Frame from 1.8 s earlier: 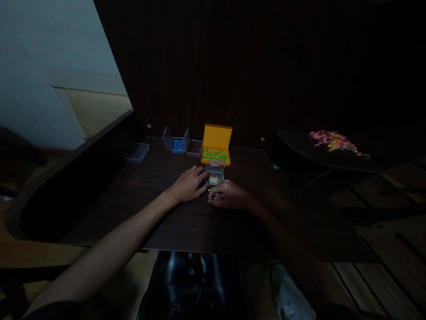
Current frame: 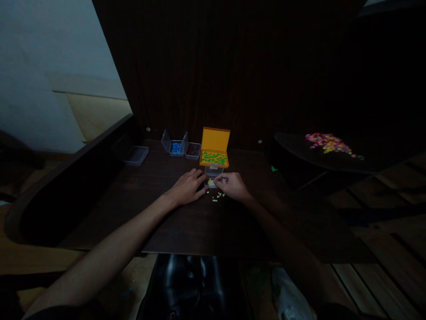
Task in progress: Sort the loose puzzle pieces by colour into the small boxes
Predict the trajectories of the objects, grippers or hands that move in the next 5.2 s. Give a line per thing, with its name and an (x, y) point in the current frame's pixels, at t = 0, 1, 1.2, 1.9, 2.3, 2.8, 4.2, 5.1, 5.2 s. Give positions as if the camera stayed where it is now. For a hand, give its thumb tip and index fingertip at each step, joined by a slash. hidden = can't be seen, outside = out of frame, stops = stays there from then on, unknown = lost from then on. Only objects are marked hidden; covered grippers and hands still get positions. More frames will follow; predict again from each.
small clear box of yellow pieces: (212, 180) (209, 179) (206, 176) (155, 142) (155, 151) (158, 152) (161, 144) stops
shallow clear hinged box: (136, 156) (136, 156) (136, 156) (136, 156) (136, 156) (136, 156) (140, 153) (152, 143) (175, 148)
left hand: (207, 188)/(207, 181) (205, 187)/(201, 182) (205, 182)/(200, 180) (157, 147)/(151, 150) (157, 154)/(152, 156) (161, 157)/(155, 154) (147, 158)/(142, 153) (172, 158)/(171, 156) (184, 166)/(184, 166)
right hand: (216, 181)/(214, 183) (225, 167)/(222, 177) (225, 167)/(223, 177) (223, 169)/(222, 179) (223, 169)/(221, 180) (221, 171)/(220, 181) (218, 175)/(218, 184) (223, 167)/(221, 178) (224, 167)/(221, 178)

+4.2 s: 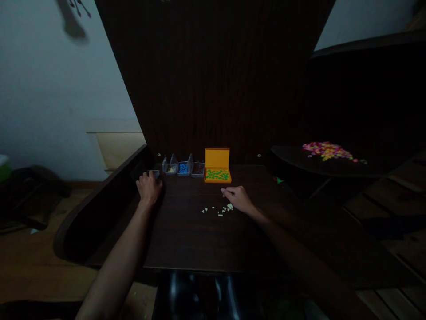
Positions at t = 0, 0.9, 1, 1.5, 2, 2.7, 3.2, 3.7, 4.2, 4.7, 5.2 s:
shallow clear hinged box: (152, 176) (163, 167) (181, 170) (204, 187) (206, 189) (210, 190) stops
left hand: (159, 180)/(154, 176) (179, 178)/(178, 177) (190, 185)/(190, 184) (205, 197)/(205, 200) (204, 197)/(206, 196) stops
right hand: (221, 190)/(223, 199) (225, 183)/(225, 194) (226, 182)/(225, 193) (227, 184)/(227, 192) (231, 210)/(227, 197) (230, 211)/(227, 205) (232, 208)/(229, 207) (235, 209)/(234, 210) (236, 207)/(234, 209) (237, 209)/(232, 209) (239, 208)/(230, 204)

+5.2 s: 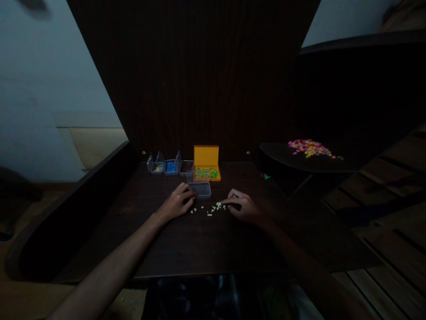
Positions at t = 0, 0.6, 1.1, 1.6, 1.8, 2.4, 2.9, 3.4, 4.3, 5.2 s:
pinch of white puzzle pieces: (220, 204) (220, 204) (220, 204) (220, 205) (221, 205) (206, 188) stops
right hand: (229, 206)/(220, 203) (221, 208)/(217, 203) (222, 204)/(218, 207) (225, 203)/(222, 208) (225, 202)/(222, 208) (209, 187)/(207, 190) (209, 187)/(205, 188) (210, 190)/(200, 187) (219, 186)/(210, 184) (216, 206)/(212, 208)

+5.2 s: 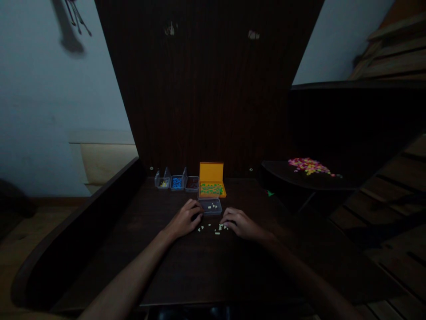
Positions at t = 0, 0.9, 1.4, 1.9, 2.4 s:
pinch of white puzzle pieces: (222, 225) (222, 224) (222, 214) (217, 202) (216, 205)
right hand: (224, 223)/(220, 226) (225, 221)/(225, 225) (225, 213)/(224, 217) (218, 200)/(216, 203) (220, 203)/(214, 205)

